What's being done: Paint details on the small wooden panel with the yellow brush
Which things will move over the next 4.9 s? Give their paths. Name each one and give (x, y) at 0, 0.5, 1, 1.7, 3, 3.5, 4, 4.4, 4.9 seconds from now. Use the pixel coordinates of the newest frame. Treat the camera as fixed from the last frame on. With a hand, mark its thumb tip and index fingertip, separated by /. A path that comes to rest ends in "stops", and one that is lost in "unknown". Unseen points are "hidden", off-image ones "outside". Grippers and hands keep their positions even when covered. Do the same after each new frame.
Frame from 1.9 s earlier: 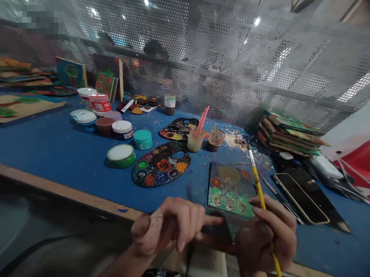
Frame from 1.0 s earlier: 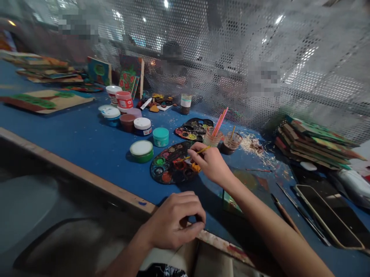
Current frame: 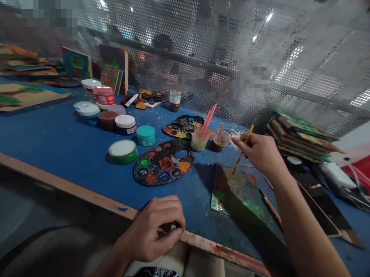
yellow paintbrush: (243, 148) (238, 152) (266, 135) (229, 125) (235, 125) (235, 128) (234, 129) (235, 129) (232, 132)
left hand: (178, 227)/(180, 236) (179, 223)/(181, 234) (190, 228)/(187, 232) (184, 224)/(185, 231) (176, 200)/(176, 200) unknown
right hand: (233, 137)/(241, 149) (229, 142)/(236, 151) (255, 123)/(258, 135) (224, 125)/(223, 131) (235, 125)/(231, 125) (236, 126)/(231, 127) (235, 128)/(230, 129) stops

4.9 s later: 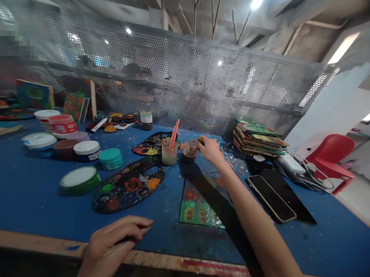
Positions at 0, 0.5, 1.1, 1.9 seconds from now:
left hand: (140, 229)/(140, 241) (146, 226)/(137, 240) (141, 226)/(137, 221) (71, 250)/(122, 245)

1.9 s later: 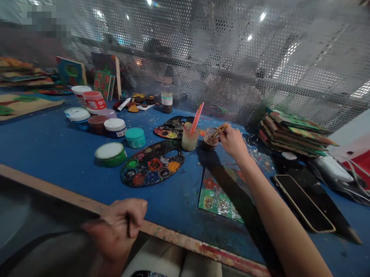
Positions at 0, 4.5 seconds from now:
yellow paintbrush: (219, 132) (231, 109)
left hand: (104, 221)/(147, 222) (159, 200)/(148, 221)
right hand: (219, 131)/(217, 131) (231, 110)/(227, 110)

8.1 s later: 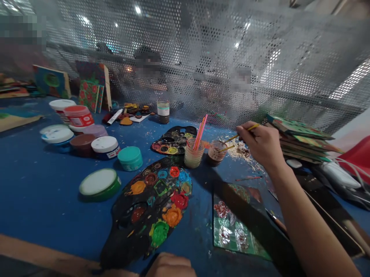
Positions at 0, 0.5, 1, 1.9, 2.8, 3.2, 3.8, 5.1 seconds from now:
yellow paintbrush: (238, 135) (262, 125) (310, 140) hidden (214, 191) (215, 191) (300, 195) (273, 212)
right hand: (238, 128)/(241, 138) (256, 121)/(253, 129) (305, 144)/(301, 140) unknown

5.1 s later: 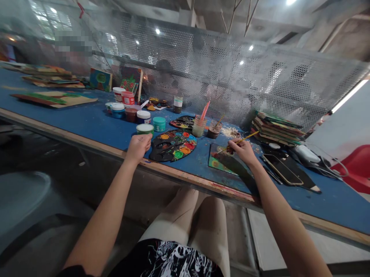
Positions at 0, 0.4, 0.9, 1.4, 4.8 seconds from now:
yellow paintbrush: (238, 142) (237, 143) (240, 142) (241, 141) (219, 109)
right hand: (228, 142)/(229, 148) (228, 143)/(229, 149) (229, 141)/(231, 147) (229, 140)/(231, 146) (215, 102)/(224, 109)

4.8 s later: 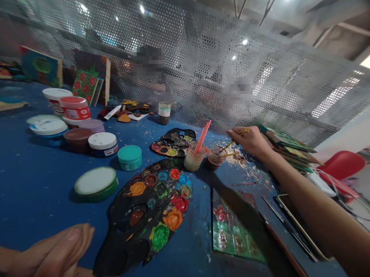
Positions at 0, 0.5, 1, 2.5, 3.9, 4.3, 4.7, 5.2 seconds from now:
yellow paintbrush: (232, 142) (284, 137) (349, 208) (299, 212) (193, 213) (363, 213) (294, 202) (290, 205)
right hand: (226, 131)/(239, 142) (287, 126)/(280, 139) (331, 181)/(329, 190) (294, 201)/(280, 198) (173, 207)/(190, 220) (350, 199)/(322, 207) (284, 190)/(285, 202) (286, 191)/(290, 205)

